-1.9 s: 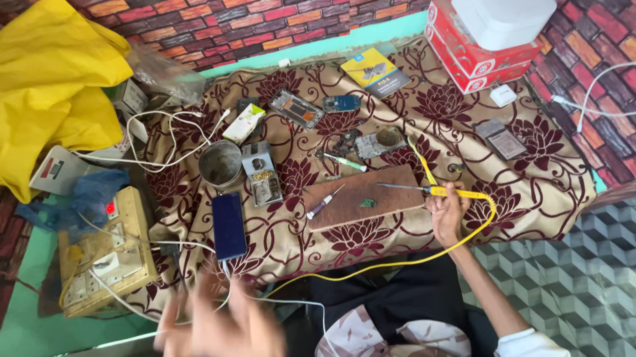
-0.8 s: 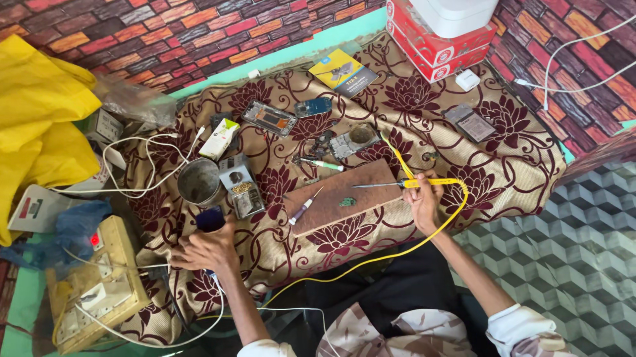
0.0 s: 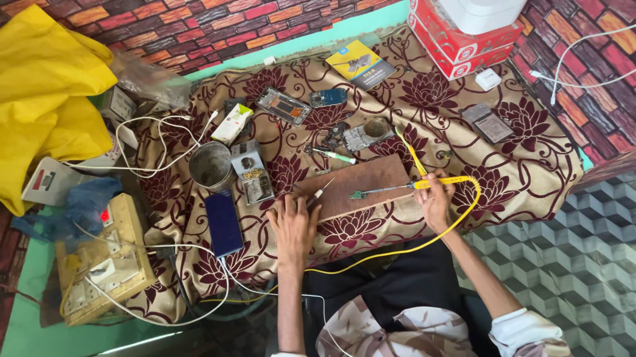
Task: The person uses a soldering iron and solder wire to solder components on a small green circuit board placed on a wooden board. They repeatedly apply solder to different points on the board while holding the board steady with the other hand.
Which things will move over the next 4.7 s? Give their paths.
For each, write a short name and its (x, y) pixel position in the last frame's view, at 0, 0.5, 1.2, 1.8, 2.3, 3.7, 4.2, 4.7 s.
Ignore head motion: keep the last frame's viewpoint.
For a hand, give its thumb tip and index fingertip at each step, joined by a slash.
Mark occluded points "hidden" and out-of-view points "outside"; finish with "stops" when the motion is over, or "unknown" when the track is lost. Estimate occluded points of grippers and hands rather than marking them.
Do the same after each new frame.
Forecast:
left hand: (316, 207)/(301, 200) (305, 198)/(306, 195) (315, 194)/(325, 192) (312, 197)/(324, 194) (309, 199)/(321, 195) (313, 205)/(323, 201) stops
right hand: (431, 172)/(430, 178) (428, 174)/(426, 181) (433, 175)/(433, 183) (433, 176)/(432, 184) (434, 177)/(435, 186) (433, 183)/(430, 192) stops

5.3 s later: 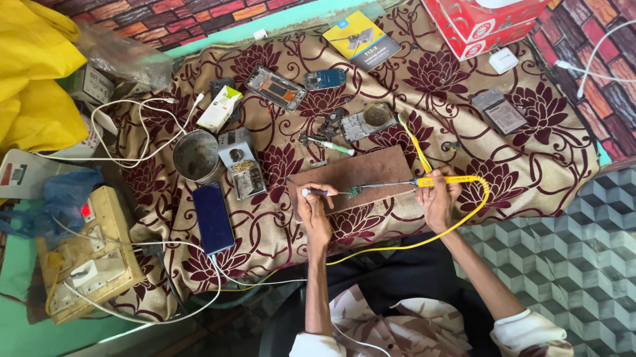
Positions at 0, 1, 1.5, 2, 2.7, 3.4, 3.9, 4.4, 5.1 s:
yellow soldering iron: (425, 181) (429, 183) (428, 182) (432, 181) (413, 127) (415, 125) (430, 175) (434, 183) (434, 182)
small white-capped screwdriver: (320, 192) (321, 193) (322, 191) (324, 191) (325, 189) (325, 188) (322, 188) (320, 191) (333, 196)
left hand: (308, 193)/(320, 188) (310, 192)/(321, 187) (312, 190)/(323, 185) (316, 189)/(326, 184) (316, 187)/(327, 182) (315, 186)/(326, 182) (313, 188)/(324, 183) (309, 190)/(320, 187) (325, 197)/(332, 193)
right hand: (436, 171)/(434, 179) (438, 172)/(439, 184) (438, 169)/(438, 180) (444, 167)/(444, 175) (416, 123)/(416, 128) (420, 123)/(418, 123) (446, 162)/(434, 168) (449, 173)/(440, 179) (450, 174)/(440, 178)

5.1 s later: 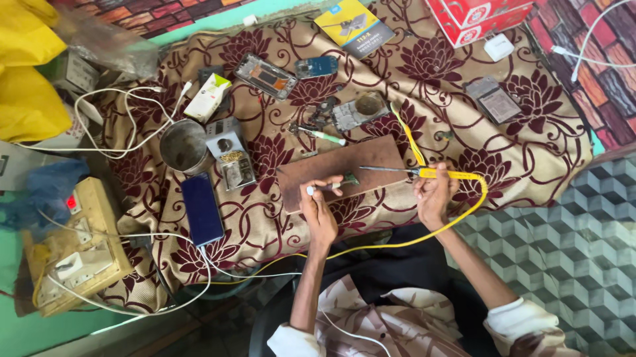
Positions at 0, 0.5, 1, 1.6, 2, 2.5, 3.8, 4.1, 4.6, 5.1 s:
small white-capped screwdriver: (325, 187) (299, 194) (314, 191) (323, 181) (310, 178) (311, 182) (314, 186) stops
left hand: (317, 188)/(325, 184) (290, 200)/(298, 192) (301, 192)/(311, 189) (315, 182)/(324, 177) (300, 181)/(309, 176) (300, 184)/(311, 180) (307, 186)/(314, 184) stops

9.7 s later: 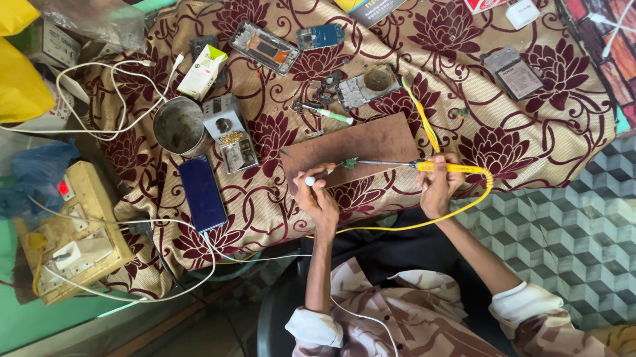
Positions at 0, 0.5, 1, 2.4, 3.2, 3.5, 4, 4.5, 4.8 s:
yellow soldering iron: (425, 167) (424, 165) (425, 164) (400, 160) (391, 150) (390, 149) (392, 146) (383, 151) (394, 150)
small white-capped screwdriver: (321, 175) (322, 174) (323, 173) (322, 172) (320, 163) stops
left hand: (317, 176)/(324, 172) (320, 173)/(327, 168) (320, 173)/(327, 167) (317, 172)/(327, 169) (314, 161)/(324, 160) stops
right hand: (441, 159)/(433, 164) (439, 157)/(430, 163) (439, 157)/(431, 162) (402, 156)/(408, 162) (380, 140)/(395, 151) (380, 141)/(395, 153) (380, 139)/(396, 152) (374, 140)/(388, 154) (396, 140)/(403, 152)

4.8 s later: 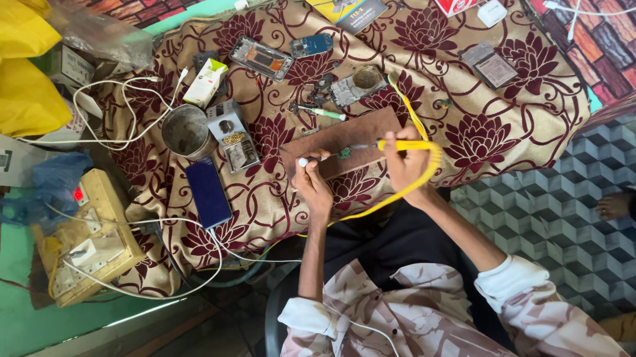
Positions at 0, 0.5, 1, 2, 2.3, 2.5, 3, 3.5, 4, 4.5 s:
yellow soldering iron: (388, 146) (427, 118) (397, 89) (421, 148) (418, 152) (418, 153) (416, 156) (415, 159) (411, 159) (390, 143)
right hand: (388, 136)/(395, 147) (435, 118)/(434, 118) (396, 86)/(398, 88) (434, 130)/(427, 139) (433, 138)/(424, 146) (430, 142)/(420, 148) (429, 145)/(418, 153) (426, 148)/(417, 158) (419, 148)/(415, 153) (388, 136)/(399, 146)

